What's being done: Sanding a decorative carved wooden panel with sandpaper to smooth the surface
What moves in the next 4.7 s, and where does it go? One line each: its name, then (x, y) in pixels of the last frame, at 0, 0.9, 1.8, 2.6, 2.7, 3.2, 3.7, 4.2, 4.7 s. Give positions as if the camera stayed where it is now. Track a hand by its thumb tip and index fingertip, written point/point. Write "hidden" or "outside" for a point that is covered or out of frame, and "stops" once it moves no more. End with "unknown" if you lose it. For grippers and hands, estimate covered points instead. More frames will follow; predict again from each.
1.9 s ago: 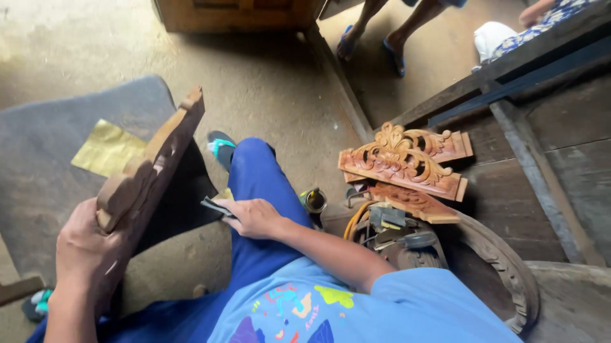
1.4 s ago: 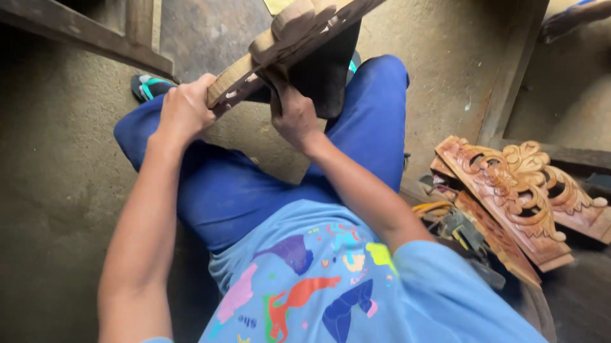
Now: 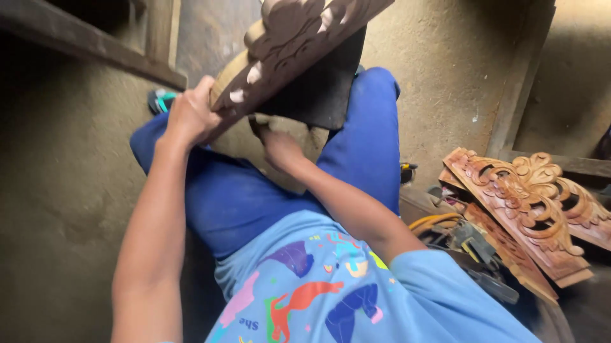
carved wooden floral panel: (291, 52) (292, 62) (297, 79) (289, 70) (293, 68) (296, 70) (296, 72) (294, 78) (289, 77)
folded grey and yellow sandpaper: (258, 124) (312, 134) (292, 143) (251, 117) (251, 113) (262, 120) (262, 122) (252, 129) (297, 44)
left hand: (220, 111)/(215, 95) (240, 107)/(227, 109) (253, 125)/(238, 120) (263, 39)/(259, 29) (265, 41)/(261, 26) (265, 43)/(260, 35) (263, 44)/(259, 43) (264, 43)/(261, 41) (261, 45)/(258, 30)
right hand: (265, 146)/(260, 134) (315, 145)/(309, 138) (293, 156)/(290, 148) (246, 130)/(249, 127) (242, 130)/(249, 124) (249, 135)/(251, 128) (248, 134)/(253, 126) (240, 127)/(252, 118) (274, 57)/(284, 50)

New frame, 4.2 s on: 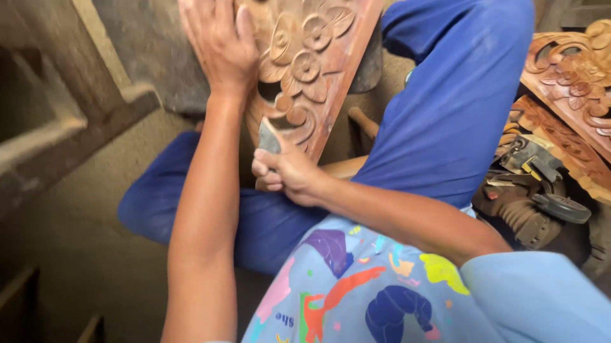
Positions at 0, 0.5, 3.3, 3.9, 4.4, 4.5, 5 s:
carved wooden floral panel: (304, 46) (294, 44) (296, 55) (302, 56) (299, 55) (299, 68) (303, 53)
folded grey and yellow sandpaper: (269, 138) (315, 27) (277, 195) (352, 66) (325, 136) (327, 116) (326, 132)
left hand: (241, 5)/outside (236, 4)/outside (229, 30)/(223, 27) (287, 112)/(270, 78) (303, 141)/(290, 115) (306, 137)/(294, 114) (304, 115)/(286, 90)
right hand: (255, 146)/(262, 120) (284, 68)/(291, 37) (296, 198)/(282, 189) (367, 102)/(352, 80) (344, 144)/(331, 134) (347, 133)/(325, 111) (352, 143)/(328, 129)

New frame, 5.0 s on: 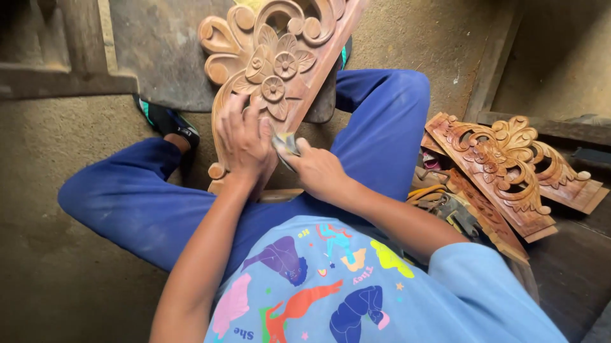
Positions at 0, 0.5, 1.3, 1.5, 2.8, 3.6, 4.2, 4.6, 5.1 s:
folded grey and yellow sandpaper: (284, 146) (309, 69) outside outside outside outside (214, 14) (213, 19) (282, 139)
left hand: (267, 119)/(256, 98) (268, 40)/(238, 4) (267, 35)/(238, 0) (268, 38)/(237, 0) (266, 40)/(237, 4) (273, 135)/(256, 100) (244, 133)/(203, 114) (227, 127)/(211, 117) (270, 140)/(265, 142)
right hand: (305, 159)/(287, 144) (329, 79)/(310, 49) (325, 1)/outside (344, 7)/outside (356, 25)/outside (288, 36)/(280, 25) (244, 46)/(208, 25) (244, 49)/(215, 33) (304, 144)/(298, 129)

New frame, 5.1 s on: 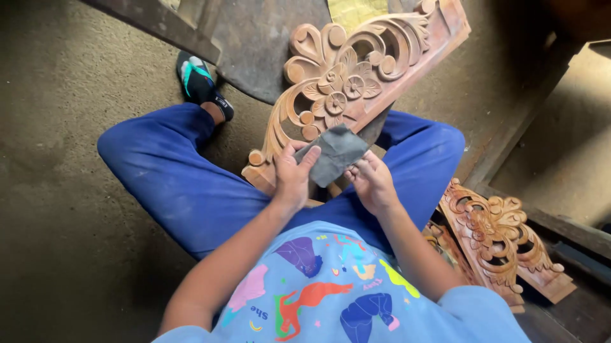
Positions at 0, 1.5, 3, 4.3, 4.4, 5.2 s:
folded grey and yellow sandpaper: (332, 154) (323, 69) (320, 111) (313, 91) (321, 82) (317, 80)
left hand: (322, 152)/(316, 151) (283, 112)/(274, 95) (269, 113)/(270, 105) (316, 72)/(305, 78) (325, 62)/(311, 68) (323, 58)/(312, 59)
right hand: (351, 165)/(349, 150) (343, 90)/(326, 63) (343, 111)/(333, 104) (390, 35)/(389, 28) (389, 30)/(387, 26) (390, 30)/(389, 24)

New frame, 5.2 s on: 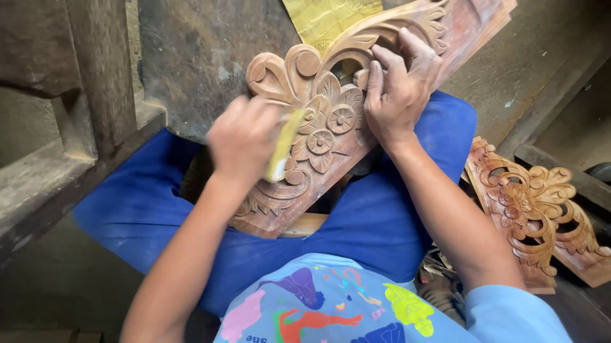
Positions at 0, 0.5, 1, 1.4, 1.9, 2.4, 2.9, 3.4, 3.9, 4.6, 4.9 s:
folded grey and yellow sandpaper: (284, 145) (325, 137) (310, 145) (273, 77) (322, 128) (280, 104) (292, 193) (316, 195) (324, 183) (346, 224) (334, 195)
left hand: (287, 114)/(274, 116) (330, 110)/(304, 113) (311, 114)/(301, 118) (326, 96)/(315, 103) (315, 113)/(302, 118) (295, 62)/(286, 75) (296, 156)/(286, 157) (311, 182)/(307, 182) (319, 182)/(312, 178) (332, 199)/(334, 195) (307, 173)/(311, 167)
right hand: (378, 60)/(376, 49) (381, 64)/(382, 52) (381, 67)/(381, 55) (380, 68)/(385, 57) (386, 67)/(389, 56) (387, 66)/(391, 57) (384, 73)/(395, 60) (323, 190)/(315, 171) (319, 197)/(334, 163) (335, 201)/(344, 193) (331, 174)/(344, 176)

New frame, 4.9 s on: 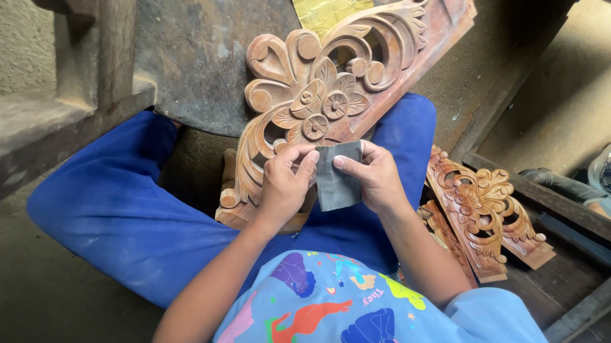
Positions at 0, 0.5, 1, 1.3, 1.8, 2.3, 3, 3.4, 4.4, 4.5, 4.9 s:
folded grey and yellow sandpaper: (338, 175) (336, 141) (319, 132) (318, 120) (324, 104) (316, 100) (326, 111) (327, 115) (330, 107) (323, 115) (320, 120)
left hand: (314, 152)/(316, 147) (331, 142)/(324, 129) (302, 105)/(307, 110) (297, 96)/(301, 100) (273, 75)/(275, 71) (268, 70)/(273, 68) (266, 72)/(270, 70) stops
right hand: (332, 156)/(344, 158) (317, 155)/(333, 147) (309, 130)/(317, 124) (309, 120)/(312, 114) (313, 89)/(322, 88) (303, 89)/(316, 89) (311, 88)/(318, 84) (315, 89)/(323, 89) (316, 79)/(320, 78) (311, 89)/(315, 87) (314, 100)/(311, 92)

